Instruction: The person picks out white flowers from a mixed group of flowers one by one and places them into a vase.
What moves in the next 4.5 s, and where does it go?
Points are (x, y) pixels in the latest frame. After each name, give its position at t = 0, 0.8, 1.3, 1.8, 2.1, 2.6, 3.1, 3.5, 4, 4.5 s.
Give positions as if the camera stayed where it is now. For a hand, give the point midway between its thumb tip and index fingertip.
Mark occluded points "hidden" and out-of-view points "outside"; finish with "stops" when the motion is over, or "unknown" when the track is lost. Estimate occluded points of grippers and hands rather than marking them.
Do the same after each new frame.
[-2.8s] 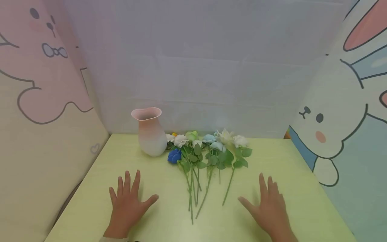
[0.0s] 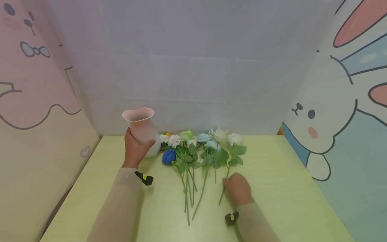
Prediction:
pink and white vase: (144, 133) (144, 135) (144, 139) (145, 143) (146, 147) (150, 152) (155, 157) stops
left hand: (142, 132) (141, 136) (141, 140) (142, 146) (143, 150) (147, 155) (152, 161) stops
right hand: (228, 184) (231, 183) (230, 183) (229, 182) (229, 182) (227, 182) (228, 182) (227, 180) (223, 175) (223, 169)

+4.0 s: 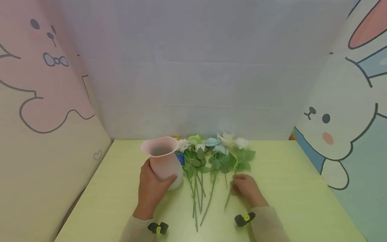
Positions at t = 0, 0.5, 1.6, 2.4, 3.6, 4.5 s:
white rose with leafy stem: (238, 163) (238, 163) (241, 157) (242, 141) (233, 117) (229, 102)
left hand: (162, 167) (162, 165) (162, 159) stops
right hand: (232, 181) (232, 174) (229, 171) (226, 160) (212, 135) (204, 118)

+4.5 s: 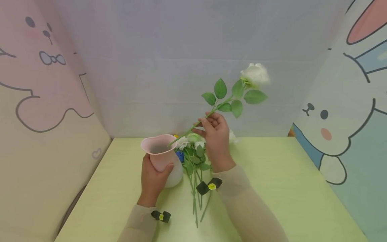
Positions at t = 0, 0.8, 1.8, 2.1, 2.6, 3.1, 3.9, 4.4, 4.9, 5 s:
white rose with leafy stem: (229, 100) (215, 103) (194, 108) (190, 109) (184, 111) (179, 121) stops
right hand: (203, 116) (192, 122) (178, 132) (175, 134) (174, 138) (173, 139) (190, 140) (203, 147) (200, 164) (201, 167)

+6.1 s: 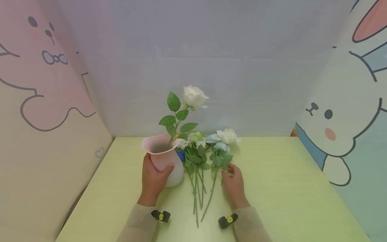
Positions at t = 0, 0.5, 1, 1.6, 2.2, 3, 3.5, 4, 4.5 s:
right hand: (225, 167) (224, 164) (224, 164) (222, 162) (221, 161) (219, 166) (215, 164) (208, 158) (200, 157)

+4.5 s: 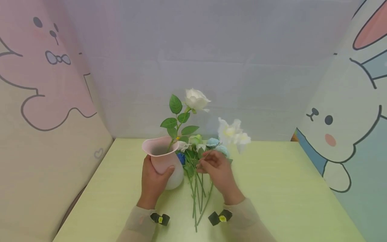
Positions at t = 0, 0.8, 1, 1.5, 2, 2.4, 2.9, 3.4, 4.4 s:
white iris with thin bare stem: (225, 141) (223, 123) (221, 121) (221, 116) (224, 112) (217, 116) (211, 123) (204, 123) (194, 130)
right hand: (200, 159) (195, 139) (194, 137) (193, 130) (195, 126) (190, 130) (183, 136) (178, 138) (180, 142)

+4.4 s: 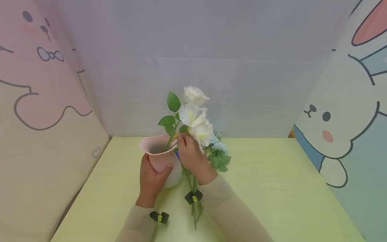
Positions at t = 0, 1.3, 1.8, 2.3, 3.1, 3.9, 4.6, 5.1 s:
white iris with thin bare stem: (192, 128) (191, 133) (187, 131) (180, 137) stops
right hand: (178, 141) (183, 140) (182, 136) (180, 141) (201, 148) (208, 163) (201, 169) (198, 169)

